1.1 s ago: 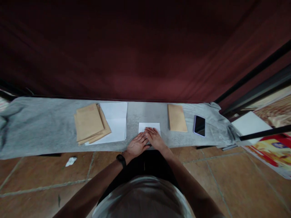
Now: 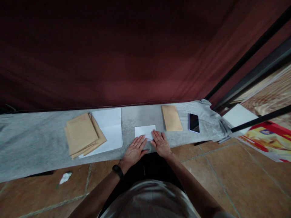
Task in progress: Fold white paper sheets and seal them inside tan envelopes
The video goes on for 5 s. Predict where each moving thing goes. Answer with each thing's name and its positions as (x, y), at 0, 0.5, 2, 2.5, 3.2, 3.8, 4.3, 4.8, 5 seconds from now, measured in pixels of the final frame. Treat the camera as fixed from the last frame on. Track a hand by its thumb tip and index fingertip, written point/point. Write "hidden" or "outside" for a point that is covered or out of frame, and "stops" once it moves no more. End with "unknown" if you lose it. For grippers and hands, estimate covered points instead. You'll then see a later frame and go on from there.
left hand: (146, 151)/(147, 140) (143, 149)/(140, 140) (149, 144)/(145, 133) (145, 144)/(140, 133) (144, 144)/(141, 134) (144, 145)/(140, 134) (145, 145)/(143, 134) (146, 139)/(143, 129) (145, 139)/(141, 129)
right hand: (151, 142)/(151, 132) (154, 143)/(154, 133) (151, 146)/(150, 136) (152, 145)/(153, 135) (150, 144)/(151, 134) (151, 143)/(151, 133) (150, 143)/(149, 134) (148, 137)/(147, 129) (150, 137)/(150, 129)

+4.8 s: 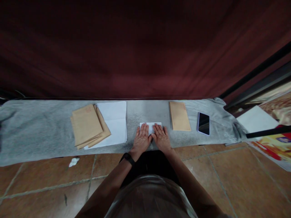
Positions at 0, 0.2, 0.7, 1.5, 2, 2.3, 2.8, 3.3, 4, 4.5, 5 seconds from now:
left hand: (150, 136)/(149, 126) (150, 136)/(146, 125) (148, 137)/(145, 126) (152, 147)/(152, 136) (147, 150)/(144, 138) (148, 151)/(144, 138) (148, 151)/(146, 138) (152, 139)/(152, 129) (146, 139)/(146, 131) (145, 140)/(150, 132) (143, 137)/(148, 131)
right hand: (153, 135)/(152, 126) (155, 135)/(155, 126) (150, 137)/(149, 129) (154, 144)/(153, 135) (159, 145)/(159, 135) (156, 145)/(155, 135) (155, 145)/(155, 136) (153, 138)/(153, 129) (155, 134)/(156, 125) (155, 134)/(156, 126) (157, 137)/(155, 130)

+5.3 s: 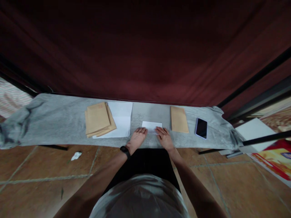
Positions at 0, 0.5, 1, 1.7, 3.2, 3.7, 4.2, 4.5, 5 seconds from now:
tan envelope: (98, 117) (98, 117) (98, 117) (98, 117) (95, 115) (90, 118) (121, 119) stops
left hand: (143, 134)/(148, 132) (145, 121)/(143, 123) (143, 123)/(143, 119) (148, 139)/(144, 129) (99, 124)/(87, 123) (87, 125)/(82, 125) (126, 125)/(120, 128) (129, 125)/(124, 126) (151, 130)/(150, 126)
right hand: (157, 135)/(154, 130) (161, 121)/(159, 120) (151, 131)/(151, 124) (154, 135)/(156, 128) (145, 133)/(148, 124) (146, 133)/(148, 124) unknown

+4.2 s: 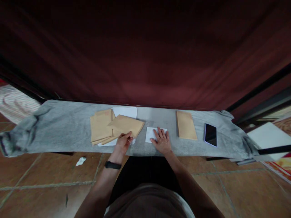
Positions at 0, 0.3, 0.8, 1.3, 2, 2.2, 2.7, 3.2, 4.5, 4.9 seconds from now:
left hand: (132, 133)/(126, 136) (135, 132)/(130, 133) (158, 138)/(156, 132) (158, 138)/(153, 130) (154, 143)/(155, 133) (155, 146)/(154, 136) (154, 145)/(152, 135) (155, 138)/(153, 130) (138, 139)/(132, 130) (138, 139)/(131, 129)

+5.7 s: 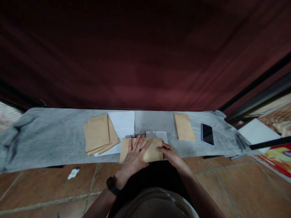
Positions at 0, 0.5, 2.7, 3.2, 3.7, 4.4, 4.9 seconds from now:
tan envelope: (142, 150) (143, 152) (153, 157) (151, 156) (142, 150) (129, 143) (129, 143)
left hand: (148, 162)/(150, 140) (147, 160)/(151, 142) (151, 164)/(165, 153) (151, 164)/(163, 153) (147, 160)/(154, 142) (134, 150)/(138, 132) (135, 150)/(136, 132)
right hand: (158, 149)/(155, 147) (162, 151)/(159, 151) (150, 160)/(146, 145) unknown

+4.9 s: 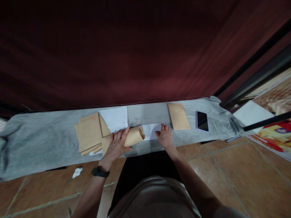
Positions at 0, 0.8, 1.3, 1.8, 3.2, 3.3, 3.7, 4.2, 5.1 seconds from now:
folded white paper sheet: (151, 131) (159, 127) (154, 131) (156, 132) (161, 133) (161, 134) (161, 132) (160, 132) (154, 136)
tan envelope: (123, 139) (123, 138) (124, 139) (126, 138) (131, 141) (131, 141) (132, 141) (132, 141) (135, 140)
left hand: (130, 146)/(128, 128) (130, 146)/(128, 128) (131, 146)/(130, 128) (133, 146)/(132, 127) (136, 150)/(139, 131) (136, 150)/(139, 131) (137, 151)/(140, 131) (138, 152)/(140, 131) (141, 149)/(141, 130)
right hand: (158, 131)/(161, 124) (167, 127)/(168, 128) (164, 129)/(163, 130) (165, 131)/(164, 132) (170, 130)/(170, 132) (170, 129)/(170, 132) (169, 129)/(168, 131) (169, 129)/(167, 129) (161, 136)/(158, 137)

